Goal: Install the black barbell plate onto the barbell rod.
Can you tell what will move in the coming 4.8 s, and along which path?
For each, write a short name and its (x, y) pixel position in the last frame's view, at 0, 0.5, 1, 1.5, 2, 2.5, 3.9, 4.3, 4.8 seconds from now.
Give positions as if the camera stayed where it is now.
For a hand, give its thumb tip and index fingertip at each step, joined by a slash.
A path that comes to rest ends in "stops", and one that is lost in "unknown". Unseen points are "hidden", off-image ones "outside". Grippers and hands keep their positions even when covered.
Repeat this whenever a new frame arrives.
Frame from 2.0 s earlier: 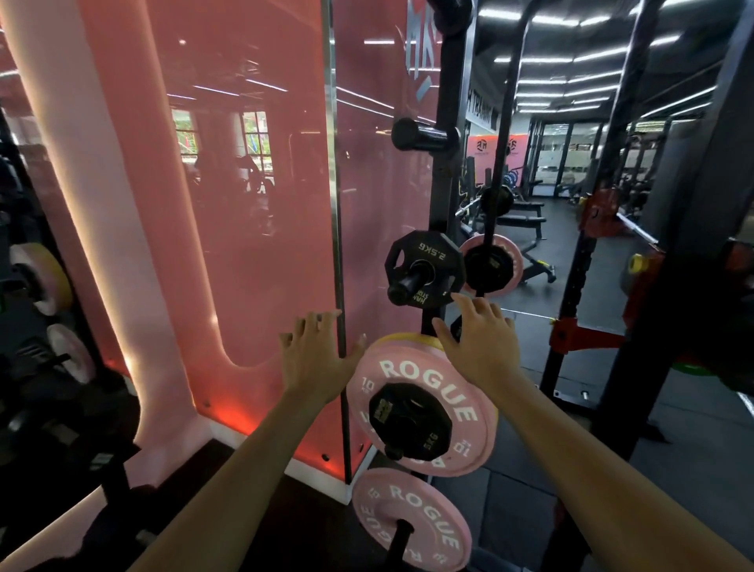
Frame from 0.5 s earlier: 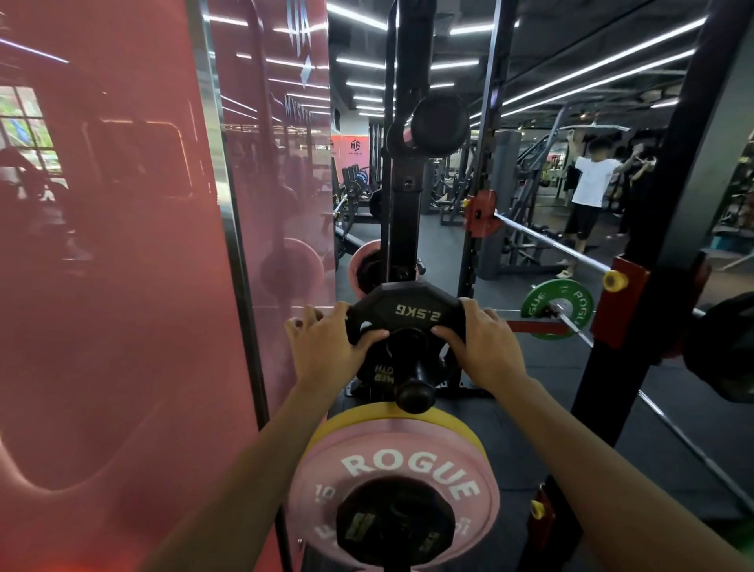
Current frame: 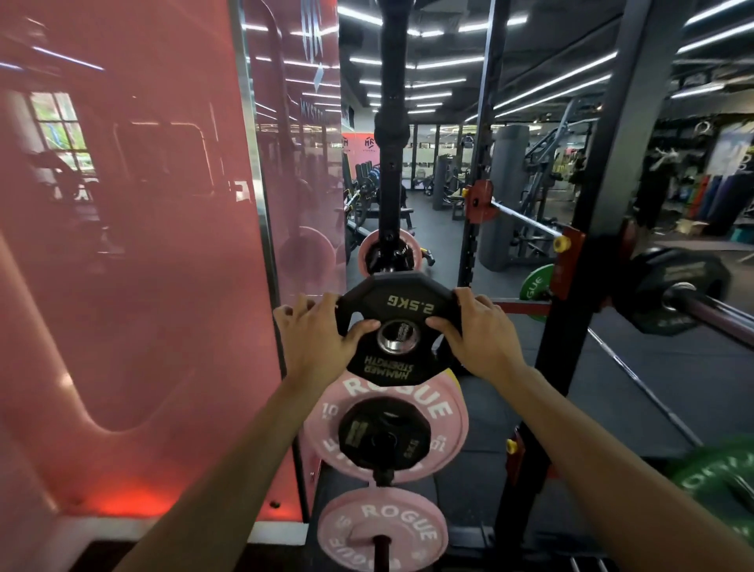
black 2.5 kg plate: (398, 331) (648, 502) outside outside outside outside outside (730, 314) (694, 294)
left hand: (378, 317)/(341, 314) (636, 487)/(544, 441) outside outside outside outside outside/(724, 328) (726, 308)/(661, 296) (683, 292)/(630, 273)
right hand: (429, 316)/(453, 304) outside outside outside outside outside outside outside (722, 293)/(738, 282)

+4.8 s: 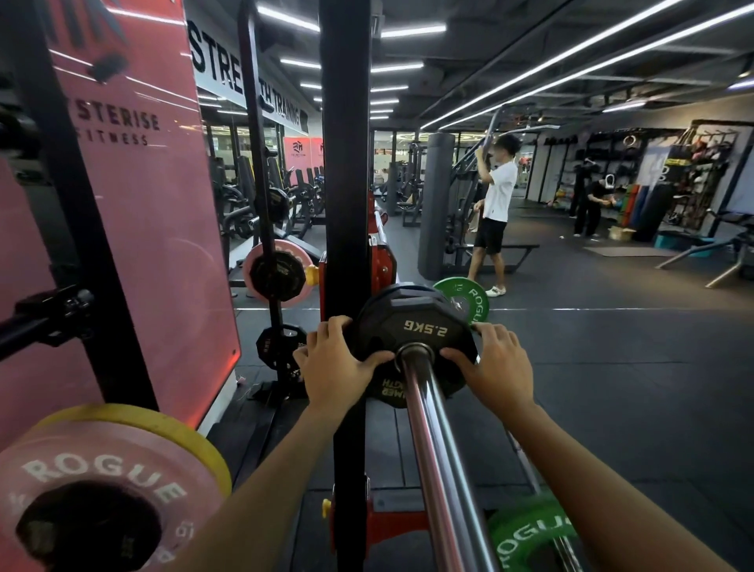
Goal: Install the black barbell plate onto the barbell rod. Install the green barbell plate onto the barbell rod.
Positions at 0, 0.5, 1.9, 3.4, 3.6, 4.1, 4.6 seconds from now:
black 2.5 kg plate: (413, 350) (416, 354) outside hidden hidden hidden hidden
left hand: (393, 349)/(347, 322) (395, 362)/(350, 337) outside outside outside outside outside
right hand: (446, 349)/(478, 330) (451, 357)/(480, 338) outside unknown

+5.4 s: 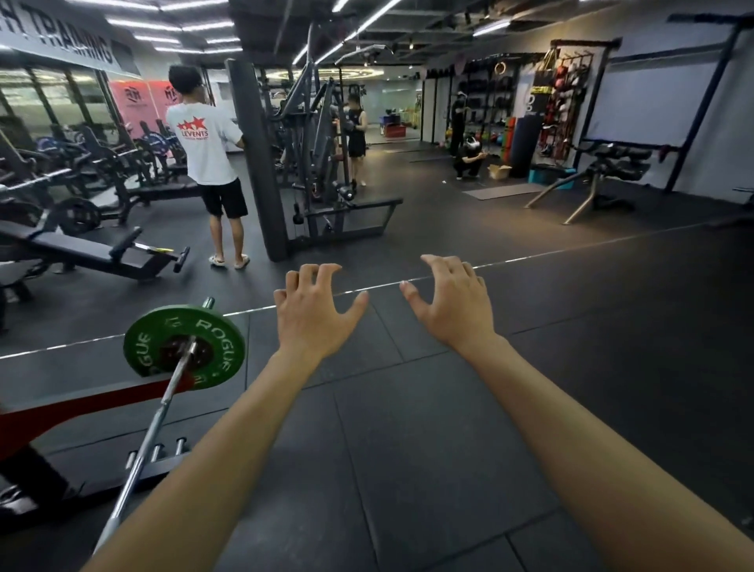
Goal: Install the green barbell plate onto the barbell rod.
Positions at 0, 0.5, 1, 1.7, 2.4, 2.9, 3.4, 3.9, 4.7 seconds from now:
left hand: (365, 292)/(336, 267) (306, 215)/(285, 206) (299, 182)/(286, 175) (253, 169)/(240, 166) (192, 166)/(179, 163) (124, 168)/(107, 166) (43, 174)/(24, 174) outside outside
right hand: (407, 282)/(428, 256) (334, 210)/(343, 197) (316, 174)/(324, 166) (265, 166)/(267, 161) (202, 161)/(203, 155) (131, 167)/(125, 162) (51, 169)/(43, 165) outside outside

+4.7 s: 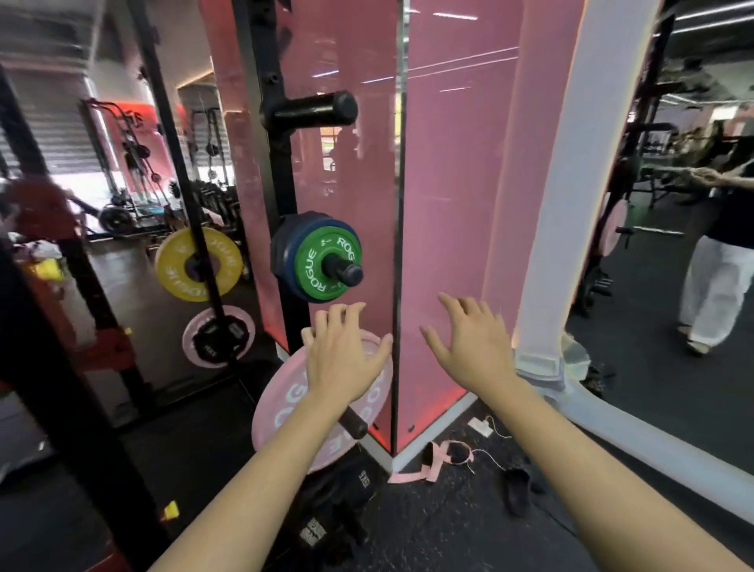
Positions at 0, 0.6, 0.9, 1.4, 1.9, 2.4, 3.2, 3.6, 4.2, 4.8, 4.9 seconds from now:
small green 1 kg plate: (329, 263) (329, 263) (326, 263) (336, 265) (335, 268) (356, 276) outside outside outside outside outside
left hand: (384, 331)/(358, 303) (321, 276)/(293, 262) (314, 272)/(292, 262) (325, 272)/(306, 265) (321, 271)/(296, 278) (339, 278)/(317, 287) outside unknown
right hand: (424, 322)/(441, 294) (357, 261)/(361, 245) (344, 250)/(355, 237) (355, 248)/(366, 245) (359, 253)/(362, 245) (381, 260)/(383, 252) outside/(115, 510) outside outside outside outside

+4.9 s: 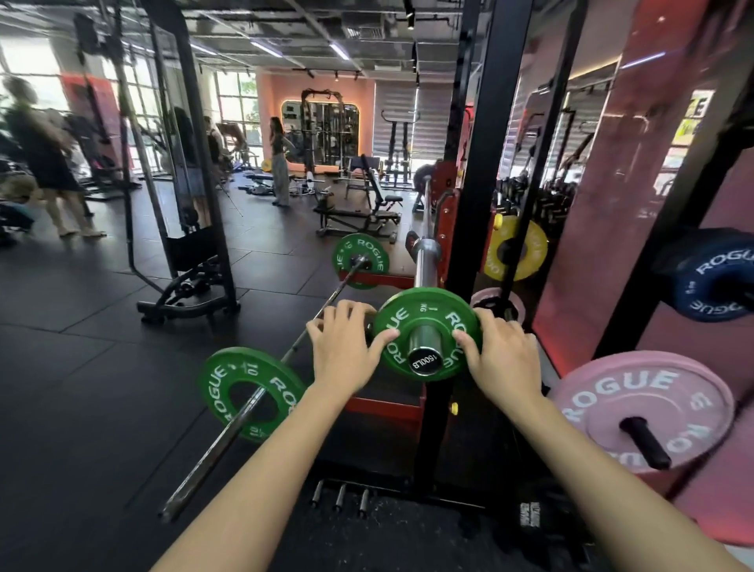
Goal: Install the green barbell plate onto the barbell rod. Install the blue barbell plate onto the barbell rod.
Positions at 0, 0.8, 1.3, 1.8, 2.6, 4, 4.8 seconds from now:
small green 1 kg plate: (425, 334) (427, 268) (427, 253) stops
left hand: (393, 326)/(368, 313) (406, 267)/(384, 257) (409, 248)/(388, 238) (405, 256)/(385, 244) (366, 335)/(346, 313) outside (720, 304)/(693, 280)
right hand: (459, 330)/(479, 317) (448, 261)/(465, 255) (446, 247)/(464, 244) (452, 267)/(467, 261) (450, 339)/(467, 317) outside outside

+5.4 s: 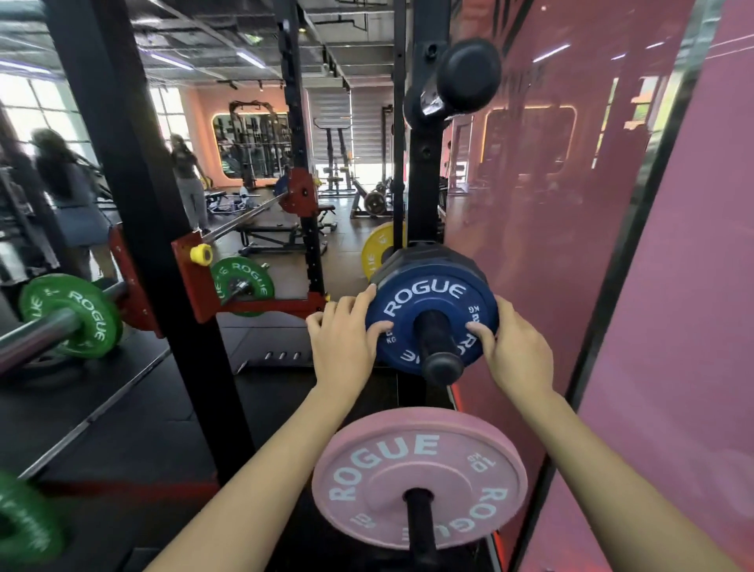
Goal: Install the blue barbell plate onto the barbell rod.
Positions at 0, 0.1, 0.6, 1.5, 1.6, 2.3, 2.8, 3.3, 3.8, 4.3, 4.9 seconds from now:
blue 2 kg plate: (430, 318) (431, 320) (436, 330) (443, 371) (444, 400) outside outside outside outside outside outside
left hand: (385, 316)/(366, 287) (387, 318)/(367, 289) (387, 326)/(370, 301) (383, 357)/(363, 337) (381, 381)/(361, 360) outside/(125, 537) outside outside outside outside outside
right hand: (473, 320)/(496, 298) (473, 321)/(497, 299) (476, 328)/(504, 311) (500, 370)/(528, 352) (503, 400)/(535, 382) (358, 569)/(395, 516) outside outside outside outside outside

